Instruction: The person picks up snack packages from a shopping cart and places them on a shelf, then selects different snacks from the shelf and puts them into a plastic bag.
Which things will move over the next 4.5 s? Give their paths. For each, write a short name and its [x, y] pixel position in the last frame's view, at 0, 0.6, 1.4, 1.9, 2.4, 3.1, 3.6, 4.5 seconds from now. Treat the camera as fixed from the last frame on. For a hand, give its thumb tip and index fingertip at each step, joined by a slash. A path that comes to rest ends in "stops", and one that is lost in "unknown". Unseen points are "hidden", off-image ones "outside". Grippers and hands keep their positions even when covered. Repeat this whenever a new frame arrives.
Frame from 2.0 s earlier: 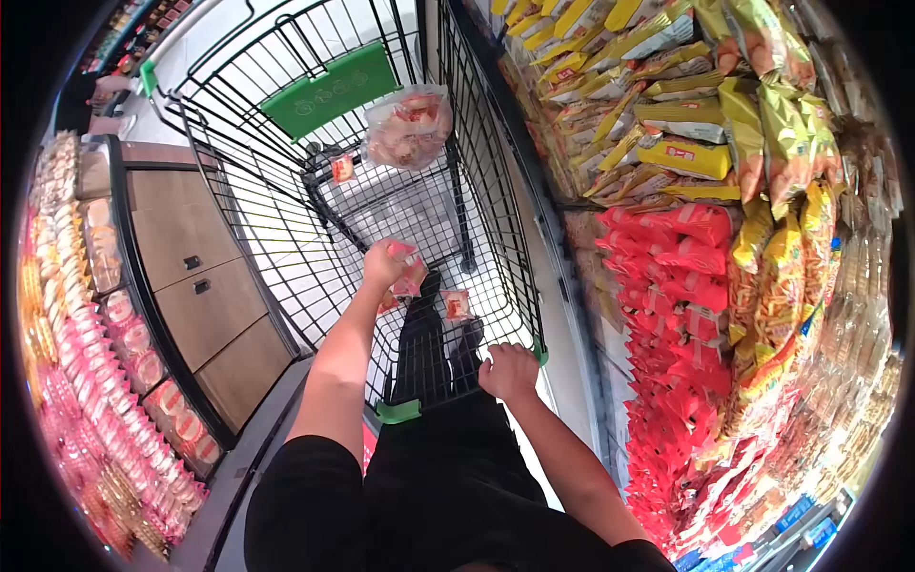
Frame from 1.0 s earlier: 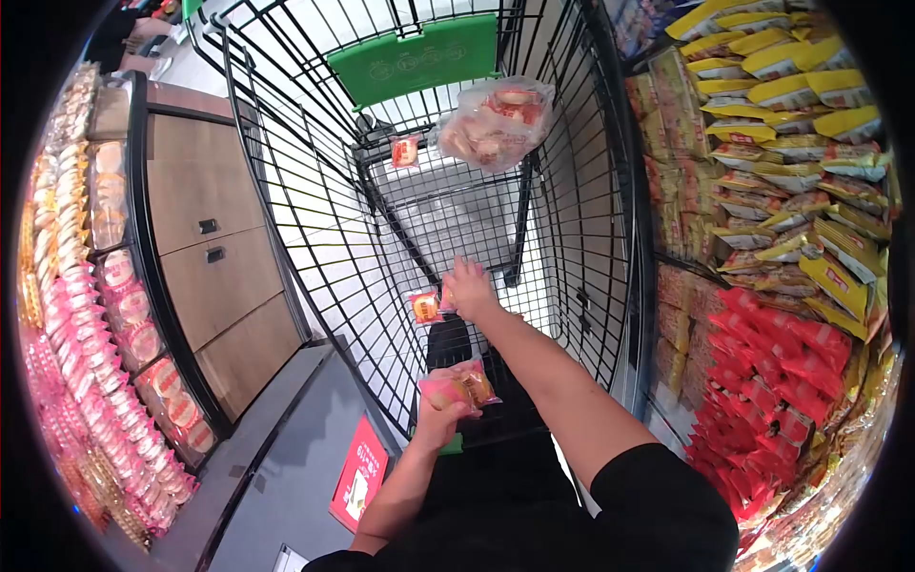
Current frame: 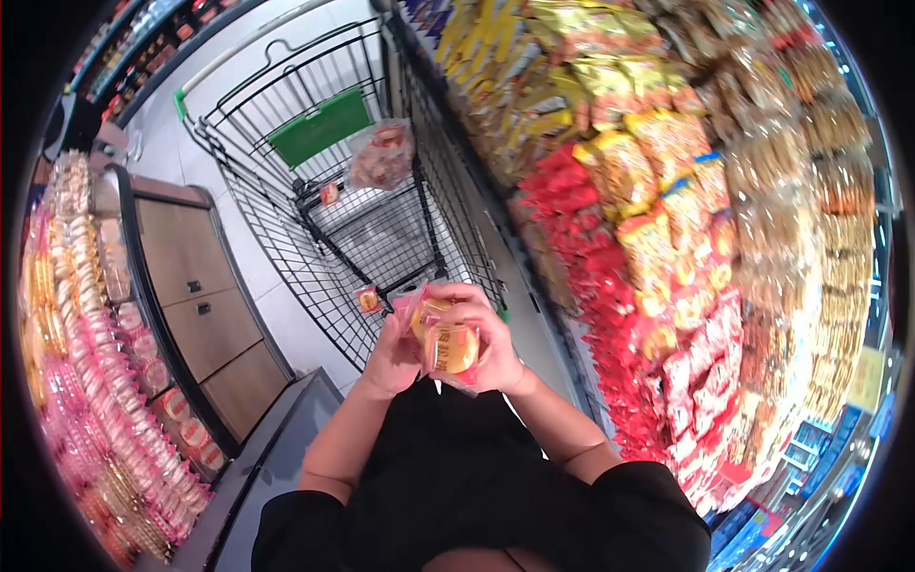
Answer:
pink-wrapped round cake: [452, 347] [626, 461] [647, 450] [749, 391] [755, 304] [741, 297] [739, 293] [743, 301]
pink-wrapped round cake: [426, 317] [578, 384] [617, 378] [565, 366] [574, 386] [580, 393] [583, 399] [656, 427]
left hand: [391, 316]/[434, 294] [565, 375]/[589, 365] [606, 379]/[618, 364] [557, 363]/[555, 332] [570, 384]/[565, 341] [580, 393]/[573, 350] [583, 399]/[578, 353] [621, 428]/[635, 381]
right hand: [429, 375]/[438, 317] [564, 452]/[619, 443] [602, 450]/[641, 424] [723, 365]/[741, 363] [735, 302]/[757, 295] [729, 303]/[734, 294] [727, 296]/[738, 287] [631, 457]/[680, 435]

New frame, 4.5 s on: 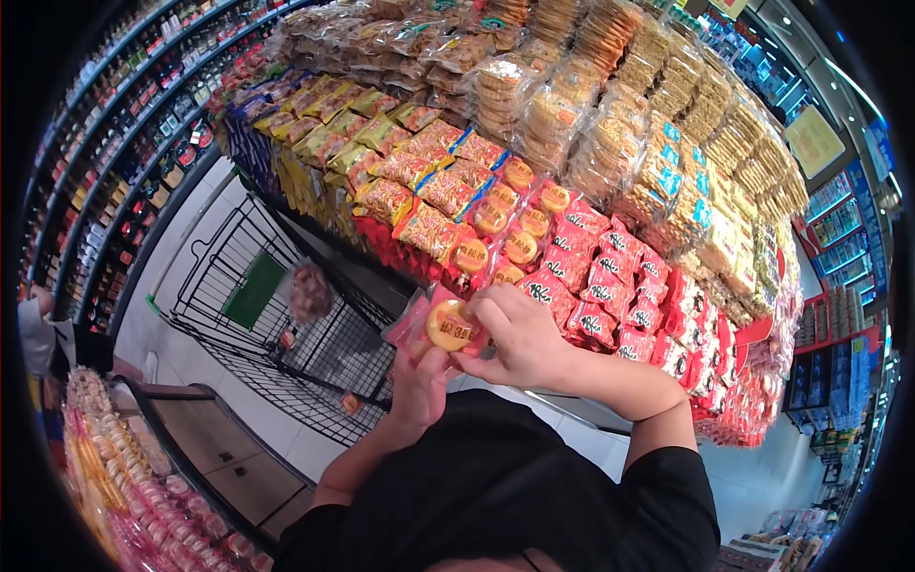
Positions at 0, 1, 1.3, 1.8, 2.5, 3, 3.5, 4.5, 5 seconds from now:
pink-wrapped round cake: [450, 325] [490, 370] [510, 237] [508, 191] stops
pink-wrapped round cake: hidden hidden [471, 361] [465, 369] [476, 361] [492, 355] [514, 322] [549, 221] [541, 214]
pink-wrapped round cake: [413, 329] [463, 339] [436, 352] [429, 364] [444, 353] [453, 352] [440, 364] [448, 364] [449, 359]
left hand: [435, 344]/[438, 310] [479, 350]/[501, 332] [431, 351]/[444, 344] [427, 361]/[436, 351] [439, 354]/[454, 339] [448, 353]/[469, 331] [425, 359]/[453, 324] [433, 362]/[457, 336] [435, 359]/[457, 334]
right hand: [460, 361]/[467, 316] [514, 388]/[506, 371] [511, 255]/[529, 240] [505, 204]/[515, 190] [490, 358]/[485, 307] [508, 387]/[507, 357] [528, 349]/[548, 333] [556, 241]/[569, 210] [542, 228]/[558, 200]

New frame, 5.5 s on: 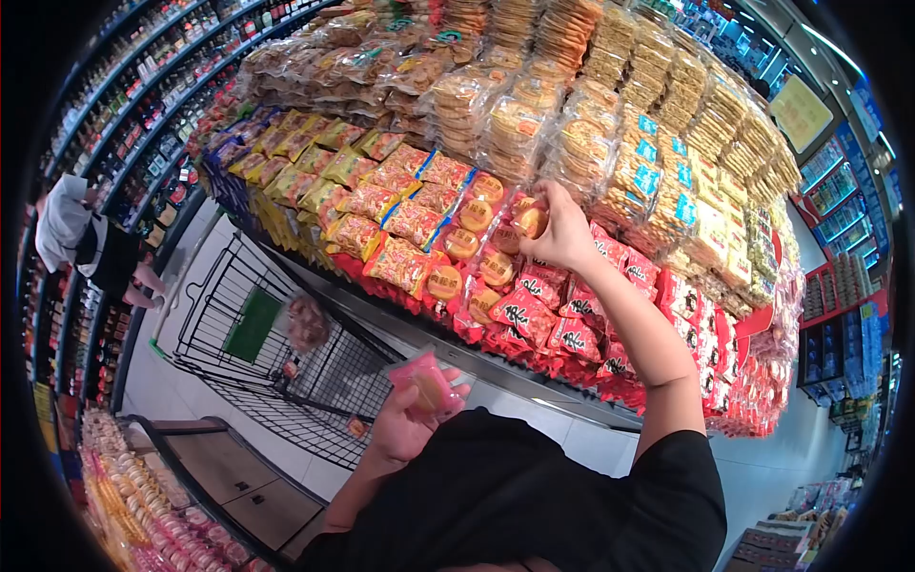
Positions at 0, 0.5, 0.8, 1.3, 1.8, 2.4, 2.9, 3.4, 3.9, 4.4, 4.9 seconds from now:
pink-wrapped round cake: [426, 388] [426, 391] [419, 395] [421, 396] [428, 396] [453, 413] [443, 403] [446, 428] [447, 429] [428, 436] [463, 277]
left hand: [412, 387]/[434, 362] [411, 391]/[437, 368] [402, 396]/[428, 372] [405, 396]/[430, 370] [418, 396]/[443, 374] [446, 414]/[459, 389] [434, 408]/[443, 394] [434, 439]/[450, 440] [455, 445]/[429, 396] [439, 452]/[416, 413] [431, 436]/[392, 391]
right hand: [521, 235]/[539, 192] [518, 225]/[541, 219] [514, 221]/[531, 220] [483, 329]/[489, 289] [451, 426]/[441, 379] [466, 417]/[470, 371] [464, 410]/[466, 370] [480, 434]/[450, 383] [461, 423]/[448, 378] [431, 460]/[450, 424] [467, 295]/[488, 264]

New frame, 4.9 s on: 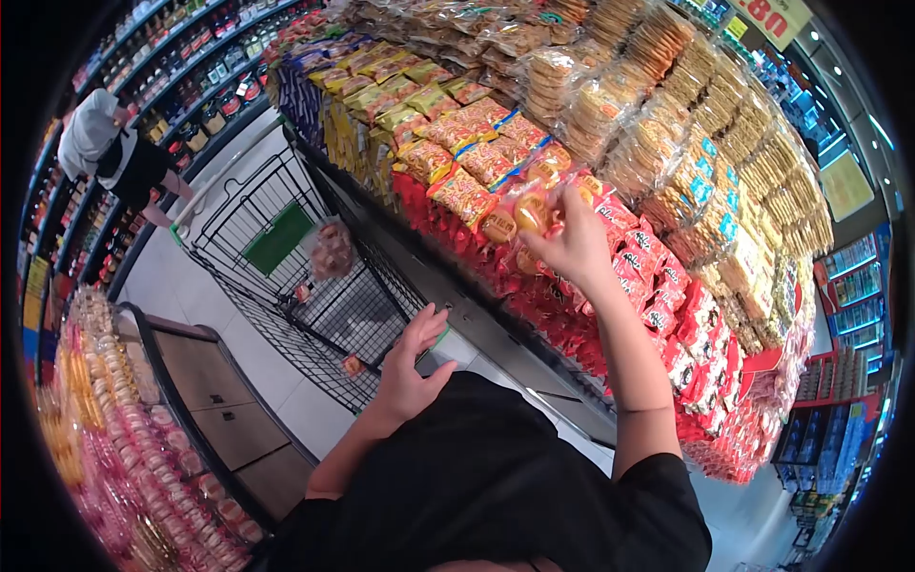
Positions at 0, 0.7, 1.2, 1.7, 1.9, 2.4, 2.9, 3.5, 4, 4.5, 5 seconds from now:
pink-wrapped round cake: [532, 213] [522, 199] stops
pink-wrapped round cake: [499, 227] [499, 227] [499, 227] [499, 227] [499, 227] [499, 227] [498, 229] [498, 226] [478, 260] hidden hidden
orange snack bag with yellow edges: [463, 197] [463, 197] [463, 197] [463, 197] [463, 197] [463, 197] [463, 197] [463, 197] [463, 197] [444, 223] hidden
left hand: [453, 366]/[430, 306] [454, 374]/[453, 334] [453, 375]/[454, 337] [442, 384]/[442, 348] [438, 386]/[438, 350] [432, 385]/[429, 349] [436, 383]/[433, 344] [443, 369]/[436, 325] [469, 236]/[448, 223] [475, 237]/[481, 223] [460, 240]/[441, 219]
right hand: [529, 232]/[556, 208] [520, 202]/[528, 189] [521, 232]/[529, 200] [584, 226]/[594, 201] [578, 221]/[591, 196] [588, 201]/[610, 187] [505, 249]/[521, 219] [500, 242]/[519, 213] [517, 244]/[509, 220] [494, 292]/[479, 255] [483, 262]/[475, 231]

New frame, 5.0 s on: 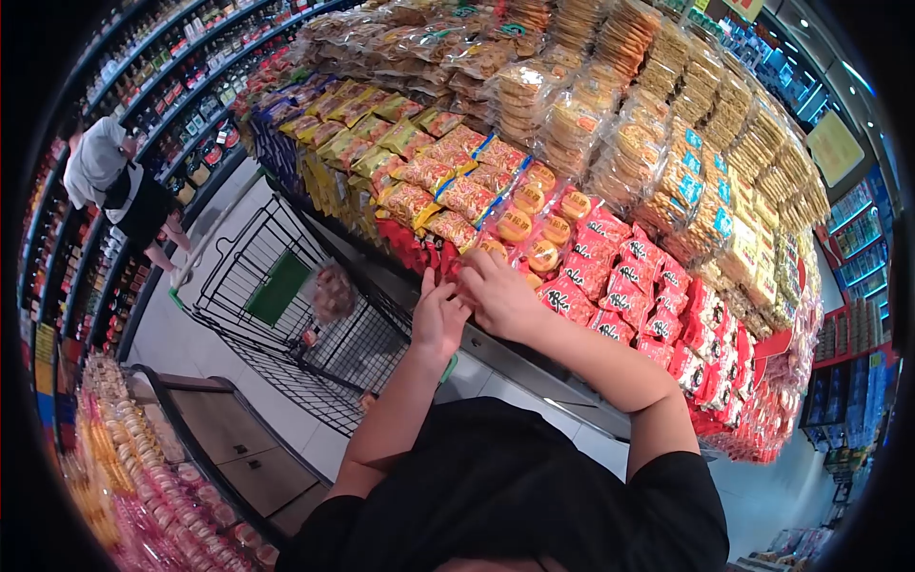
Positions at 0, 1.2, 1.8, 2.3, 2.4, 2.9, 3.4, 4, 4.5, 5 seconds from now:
left hand: [452, 284]/[432, 261] [497, 274]/[473, 221] [497, 270]/[492, 217] [484, 266]/[502, 231] [483, 267]/[502, 229] [486, 273]/[495, 229] [477, 268]/[487, 240] [480, 272]/[487, 241] [427, 319]/[424, 295] [392, 391]/[385, 375]
right hand: [478, 303]/[465, 274] [527, 221]/[534, 201] [550, 193]/[552, 190] [520, 283]/[516, 260] [519, 305]/[515, 280] [582, 278]/[584, 262] [507, 281]/[514, 243] [491, 274]/[503, 235] [575, 234]/[590, 209] [563, 234]/[576, 207]

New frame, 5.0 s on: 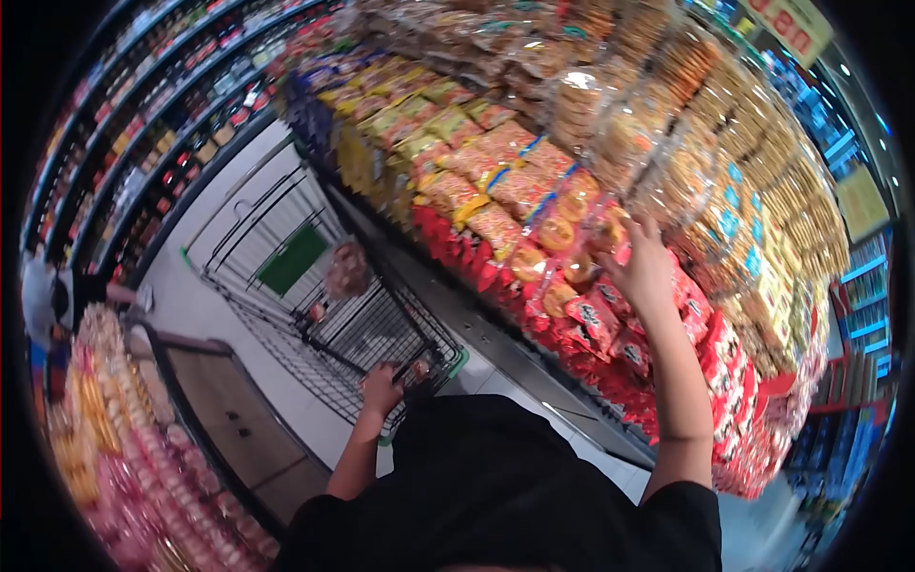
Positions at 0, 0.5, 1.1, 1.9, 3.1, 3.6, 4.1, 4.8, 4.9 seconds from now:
black wire shopping cart with green trim: [339, 315] [340, 317] [310, 316] [309, 321] [305, 303] [306, 293] [316, 281] [324, 288] [324, 293]
small red and orange snack packet: hidden [363, 390] [363, 390] [354, 396] [386, 375] hidden hidden [317, 352] [317, 359]
small red and white snack packet: [417, 370] [417, 370] [417, 370] [417, 370] [385, 373] hidden hidden [317, 353] [317, 360]
small red and white snack packet: [316, 313] [316, 313] [316, 313] [316, 313] [316, 313] [311, 317] [309, 323] [308, 340] [308, 344]
left hand: [402, 381]/[396, 364] [389, 411]/[384, 406] [362, 420]/[363, 417] [343, 391]/[330, 379] [365, 360]/[362, 357] [316, 316]/[298, 298] [315, 318]/[309, 303] [316, 322]/[300, 311] [318, 326]/[302, 312]
right hand: [607, 251]/[624, 226] [470, 376]/[466, 358] [406, 366]/[391, 341] [392, 352]/[384, 344] [395, 357]/[390, 349] [395, 359]/[390, 350] [391, 356]/[390, 347] [394, 360]/[387, 346] [384, 366]/[374, 342]

